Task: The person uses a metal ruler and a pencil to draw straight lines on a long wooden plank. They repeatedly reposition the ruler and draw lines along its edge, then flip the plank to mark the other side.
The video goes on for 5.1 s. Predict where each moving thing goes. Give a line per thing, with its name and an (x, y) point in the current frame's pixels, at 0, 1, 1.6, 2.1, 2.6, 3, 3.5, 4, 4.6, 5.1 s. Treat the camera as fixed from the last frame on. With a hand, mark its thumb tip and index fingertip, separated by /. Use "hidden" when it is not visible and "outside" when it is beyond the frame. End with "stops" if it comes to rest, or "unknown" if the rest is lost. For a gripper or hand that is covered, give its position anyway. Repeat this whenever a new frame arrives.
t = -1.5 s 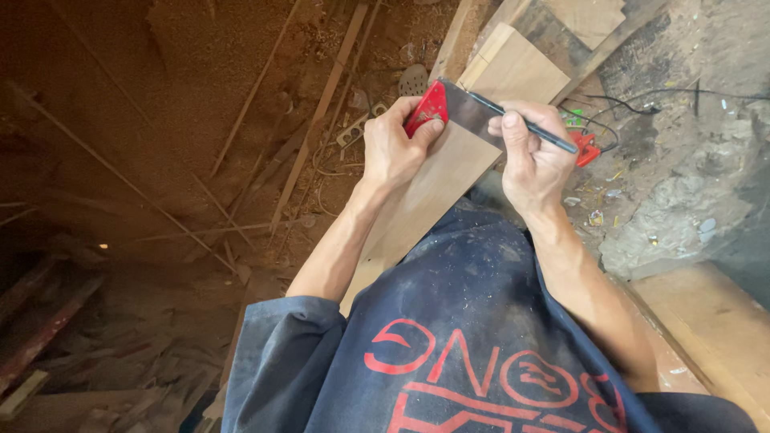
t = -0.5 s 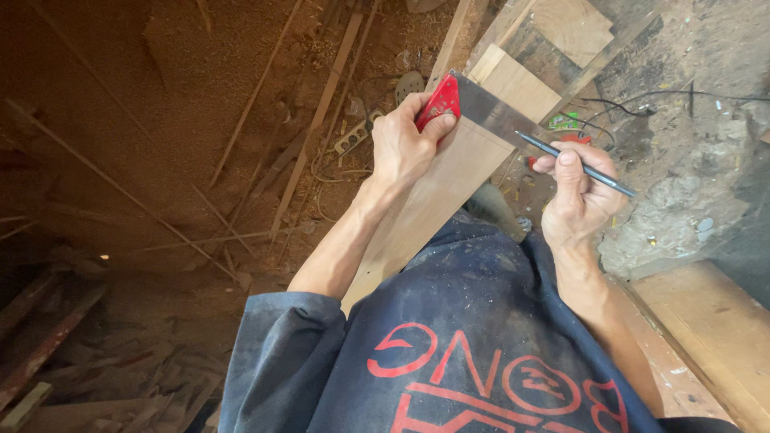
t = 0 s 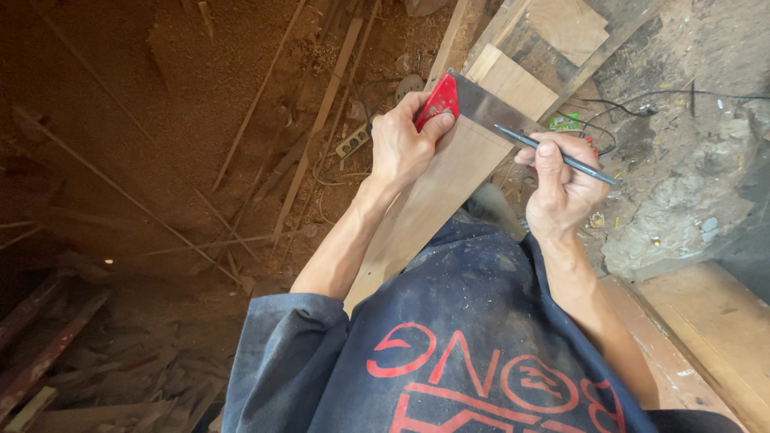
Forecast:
metal try square with red handle: (484, 109) (493, 125) (403, 323) (417, 392) (375, 417) (324, 416) (256, 420) (250, 422) (253, 417) (256, 414)
black pencil: (557, 155) (618, 168) (523, 315) (473, 360) (367, 397) (302, 408) (220, 399) (227, 403) stops
left hand: (450, 116)/(437, 97) (440, 121)/(425, 102) (472, 315)/(460, 308) (468, 393)/(450, 386) (390, 420)/(378, 414) outside (249, 412)/outside (231, 404)/(231, 419) (229, 404)/(232, 416) (232, 402)/(232, 412)
right hand: (548, 145)/(542, 141) (611, 159)/(603, 154) (494, 335)/(491, 319) (463, 362)/(482, 363) (374, 395)/(383, 398) (313, 405)/(316, 408) (232, 397)/(228, 398) (231, 406)/(231, 402) stops

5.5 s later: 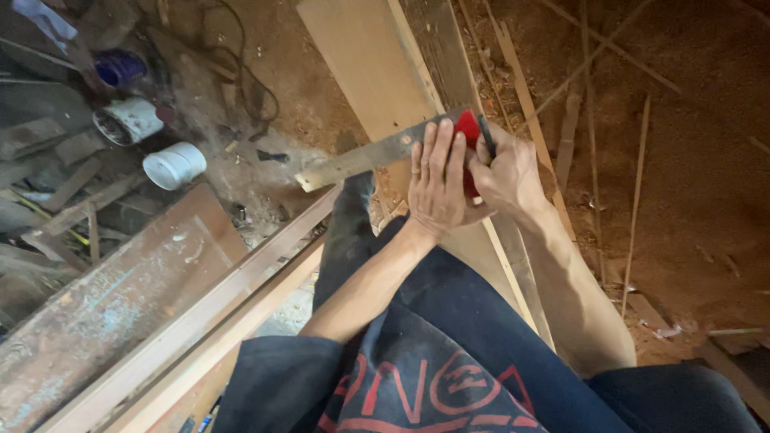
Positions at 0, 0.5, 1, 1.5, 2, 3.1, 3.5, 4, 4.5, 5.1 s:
metal try square with red handle: (397, 147) (398, 143) (393, 141) (503, 124) (446, 109) (459, 120) (459, 120) (459, 119) (453, 115) (436, 119)
black pencil: (487, 138) (486, 130) (497, 134) (457, 233) (461, 169) (480, 159) (479, 161) (477, 166) (440, 134) (411, 117)
left hand: (502, 195)/(457, 136) (497, 184)/(452, 131) (496, 187)/(448, 131) (439, 200)/(434, 154) (374, 167)/(375, 159) (379, 171)/(375, 167) (380, 170)/(378, 166) (380, 169)/(380, 166) (386, 167)/(381, 164) (385, 164)/(382, 162)
right hand: (475, 147)/(482, 149) (469, 143)/(482, 148) (471, 145)/(488, 151) (419, 215)/(430, 216) (425, 178)/(447, 195) (438, 164)/(459, 184) (438, 164)/(460, 186) (468, 154)/(453, 178) (427, 134)/(430, 130) (401, 121)/(408, 118)

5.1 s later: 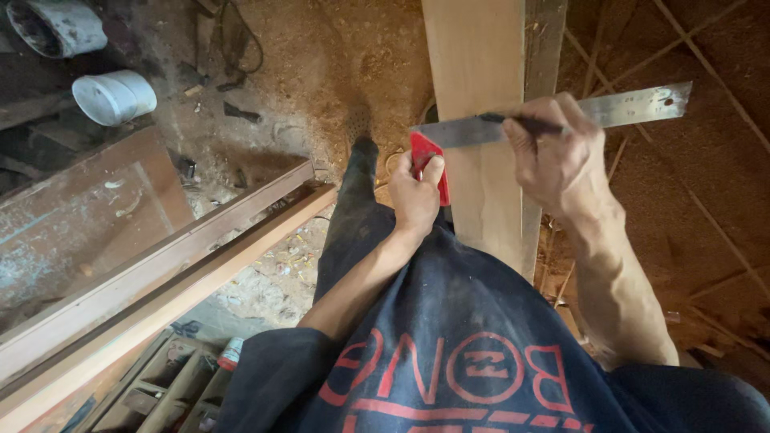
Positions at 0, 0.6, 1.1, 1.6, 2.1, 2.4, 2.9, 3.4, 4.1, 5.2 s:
metal try square with red handle: (505, 125) (510, 128) (511, 127) (514, 122) (513, 126) (515, 125) (516, 124) (517, 122) (504, 121) (523, 94)
black pencil: (525, 121) (549, 113) (639, 118) (652, 113) (641, 107) (640, 110) (624, 109) (619, 106) (538, 106) (680, 106)
left hand: (438, 159)/(432, 155) (437, 159)/(432, 152) (431, 160)/(424, 153) (430, 157)/(423, 150) (428, 160)/(422, 151) (429, 158)/(423, 151) (435, 157)/(424, 149) (435, 156)/(426, 149) (440, 154)/(431, 148) (428, 131)/(422, 123)
right hand: (512, 123)/(519, 122) (533, 111)/(544, 110) (630, 104)/(617, 113) (651, 103)/(637, 106) (642, 94)/(629, 98) (641, 99)/(626, 104) (627, 98)/(612, 102) (621, 96)/(609, 99) (514, 97)/(524, 98) (677, 90)/(660, 98)

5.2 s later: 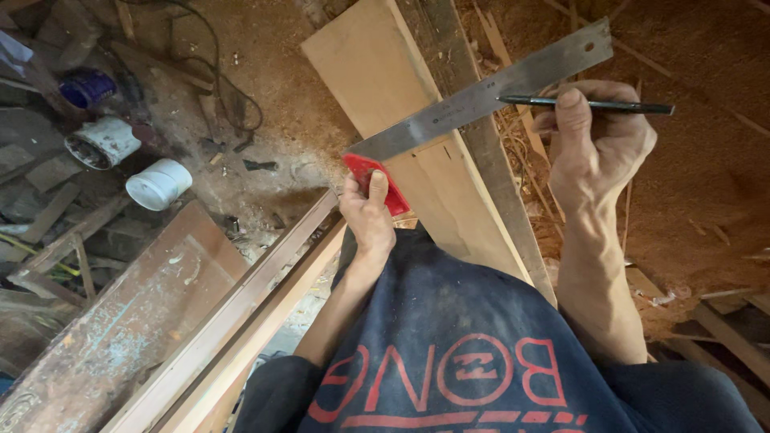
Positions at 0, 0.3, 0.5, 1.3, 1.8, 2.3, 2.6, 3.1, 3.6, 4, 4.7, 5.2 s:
metal try square with red handle: (460, 108) (459, 108) (458, 108) (455, 108) (447, 79) (442, 77) (444, 74) (422, 87) (421, 80) (529, 224) (410, 252) (424, 182)
black pencil: (585, 105) (561, 111) (541, 115) (503, 79) (563, 84) (557, 80) (514, 82) (423, 64) (478, 47) (523, 252) (478, 311) (536, 161)
left hand: (377, 173)/(373, 165) (378, 172)/(376, 167) (379, 171)/(375, 166) (385, 169)/(379, 163) (366, 149)/(361, 144) (361, 148)/(356, 142) (366, 147)/(358, 142) (368, 142)/(359, 137) (365, 139)/(356, 134) (468, 239)/(454, 223) (389, 328)/(383, 328) (491, 251)/(479, 233)
right hand: (571, 94)/(567, 98) (546, 99)/(545, 104) (524, 105)/(523, 109) (474, 77)/(490, 95) (548, 73)/(544, 80) (545, 69)/(543, 70) (496, 72)/(497, 77) (394, 80)/(410, 77) (462, 40)/(476, 51) (503, 246)/(495, 239) (437, 313)/(454, 298) (504, 181)/(513, 164)

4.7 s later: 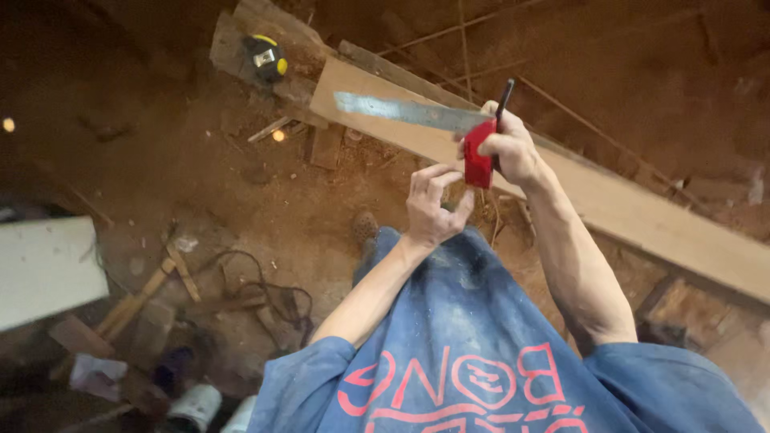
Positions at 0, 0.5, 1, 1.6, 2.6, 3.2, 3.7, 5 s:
metal try square with red handle: (431, 117) (419, 122) (411, 135) (408, 138) (408, 149) (408, 147) (409, 138) (404, 138)
black pencil: (502, 111) (464, 60) (447, 74) (463, 45) (418, 85) (401, 74) (445, 4) hidden
left hand: (469, 190)/(457, 173) (496, 126)/(468, 102) (498, 99)/(439, 85) (489, 93)/(435, 88) (496, 107)/(447, 98) (494, 98)/(446, 93) (490, 92)/(437, 88) (484, 94)/(432, 94)
right hand: (487, 148)/(483, 124) (460, 84)/(458, 79) (450, 83)/(443, 84) (459, 54)/(447, 64) (409, 95)/(404, 97) (398, 90)/(395, 92) (432, 17)/(433, 24) (450, 23)/(448, 38)

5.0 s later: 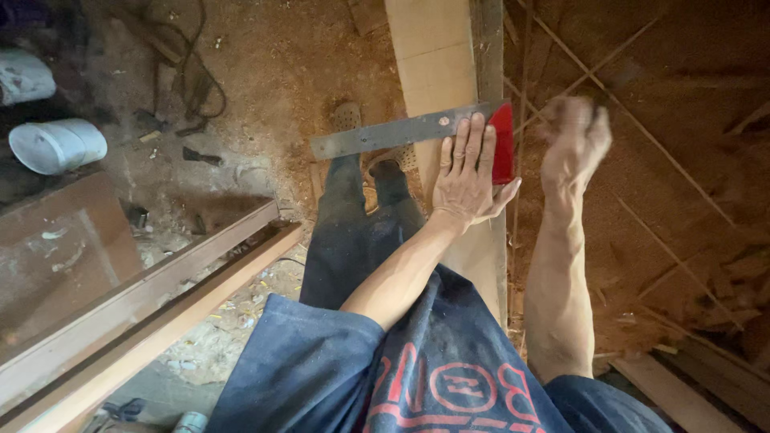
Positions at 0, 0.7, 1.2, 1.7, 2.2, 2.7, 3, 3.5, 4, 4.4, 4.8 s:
metal try square with red handle: (421, 127) (437, 122) (429, 127) (427, 130) (426, 132) (427, 128) (427, 129) (422, 133) (423, 133) (429, 130) (430, 146)
black pencil: hidden (527, 117) (529, 121) (533, 125) (535, 126) (537, 118) (580, 112) (444, 103) (445, 98) (555, 79) (538, 139)
left hand: (514, 180)/(484, 127) (517, 182)/(478, 128) (512, 181)/(478, 129) (511, 182)/(477, 132) (514, 181)/(479, 132) (515, 176)/(482, 128) (515, 177)/(483, 128) (521, 190)/(498, 138) (521, 188)/(492, 137) (515, 182)/(482, 129) (520, 202)/(496, 137)
right hand: (572, 103)/(555, 108) (493, 147)/(517, 146) (494, 149)/(518, 151) (492, 149)/(519, 153) (493, 149)/(520, 154) (497, 140)/(522, 149) (579, 100)/(550, 105) (429, 109)/(431, 104) (433, 105)/(432, 102) (536, 103)/(532, 113) (507, 165)/(524, 164)

